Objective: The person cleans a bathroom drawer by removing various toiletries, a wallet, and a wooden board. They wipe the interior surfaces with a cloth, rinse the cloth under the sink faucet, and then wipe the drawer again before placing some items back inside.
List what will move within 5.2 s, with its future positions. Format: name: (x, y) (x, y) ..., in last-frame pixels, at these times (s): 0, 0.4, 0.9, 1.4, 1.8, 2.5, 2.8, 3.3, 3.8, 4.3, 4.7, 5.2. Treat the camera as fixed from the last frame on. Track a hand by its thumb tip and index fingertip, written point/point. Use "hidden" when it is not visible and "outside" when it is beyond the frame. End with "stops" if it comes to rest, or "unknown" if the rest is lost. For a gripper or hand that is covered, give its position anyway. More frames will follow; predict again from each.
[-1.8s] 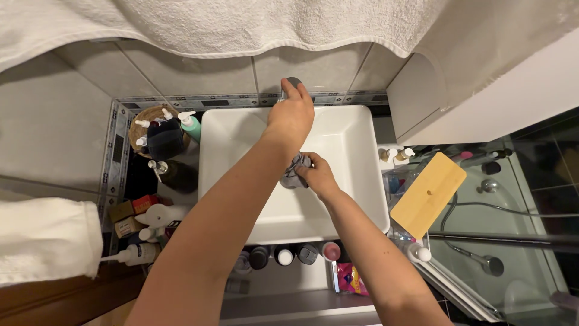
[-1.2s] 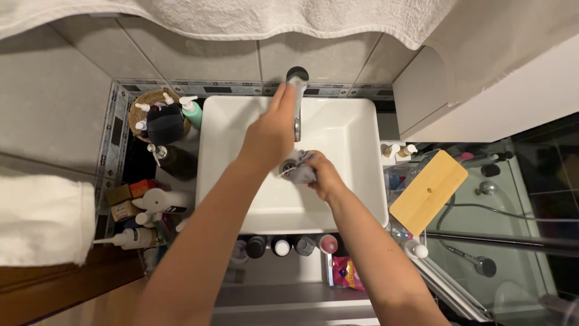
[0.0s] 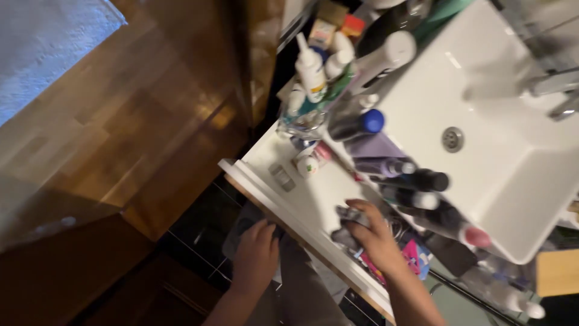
grey cloth: (348, 226) (279, 148) (275, 160) (270, 173) (294, 193) (341, 239) (341, 242) (294, 195) (286, 187) (270, 174) (254, 162) (323, 231)
small pale roll-on bottle: (282, 177) (282, 177) (291, 180) (301, 183) (311, 186) (326, 174) (326, 174) (326, 174) (326, 174) (320, 188) (312, 186) (312, 186)
left hand: (275, 238)/(275, 223) (286, 205)/(279, 190) (285, 205)/(280, 192) (286, 206)/(281, 194) (287, 206)/(282, 194) (288, 206)/(284, 196) (288, 206)/(284, 196) (289, 207)/(284, 196) (289, 206)/(284, 196) (289, 205)/(284, 195) (288, 205)/(283, 194) (290, 209)/(284, 196)
right hand: (351, 223)/(349, 204) (283, 153)/(286, 145) (271, 148)/(275, 148) (268, 172)/(270, 170) (306, 201)/(292, 197) (346, 250)/(347, 245) (342, 239)/(346, 237) (295, 193)/(295, 199) (285, 188)/(284, 189) (273, 223)/(284, 212) (257, 163)/(255, 165) (330, 241)/(318, 232)

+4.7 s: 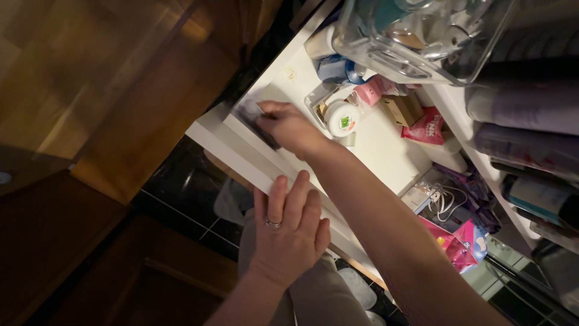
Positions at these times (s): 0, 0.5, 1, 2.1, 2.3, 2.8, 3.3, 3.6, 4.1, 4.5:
grey cloth: (254, 119) (364, 230) (440, 273) (414, 178) (388, 184) (349, 205) (267, 154) (342, 183) (361, 193) (367, 219)
left hand: (328, 220)/(314, 193) (333, 231)/(318, 199) (315, 221)/(307, 209) (404, 176)/(414, 168) (389, 201)/(390, 197) (351, 206)/(350, 207) (286, 168)/(280, 158) (334, 189)/(339, 179) (354, 209)/(358, 205) (370, 229)/(359, 219)
right hand: (259, 121)/(255, 123) (372, 246)/(357, 233) (451, 288)/(453, 274) (461, 308)/(456, 302) (465, 310)/(456, 303) (464, 307)/(456, 302) (464, 311)/(459, 304) (477, 325)/(477, 313) (475, 324)/(473, 310) (471, 322)/(469, 308)

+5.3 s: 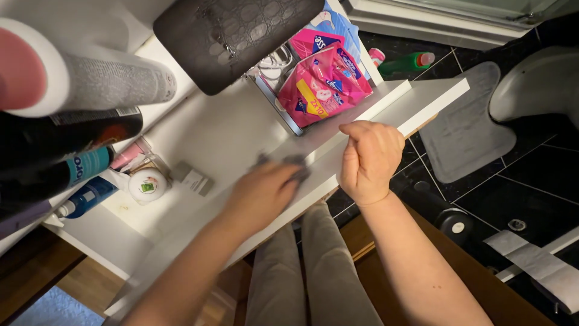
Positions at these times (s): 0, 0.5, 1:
grey cloth: (288, 167) (170, 250) (162, 255)
left hand: (287, 186)/(292, 178) (188, 252)/(191, 253) (170, 262)/(166, 256)
right hand: (356, 138)/(342, 130) (358, 140)/(341, 131) (343, 146)/(329, 133)

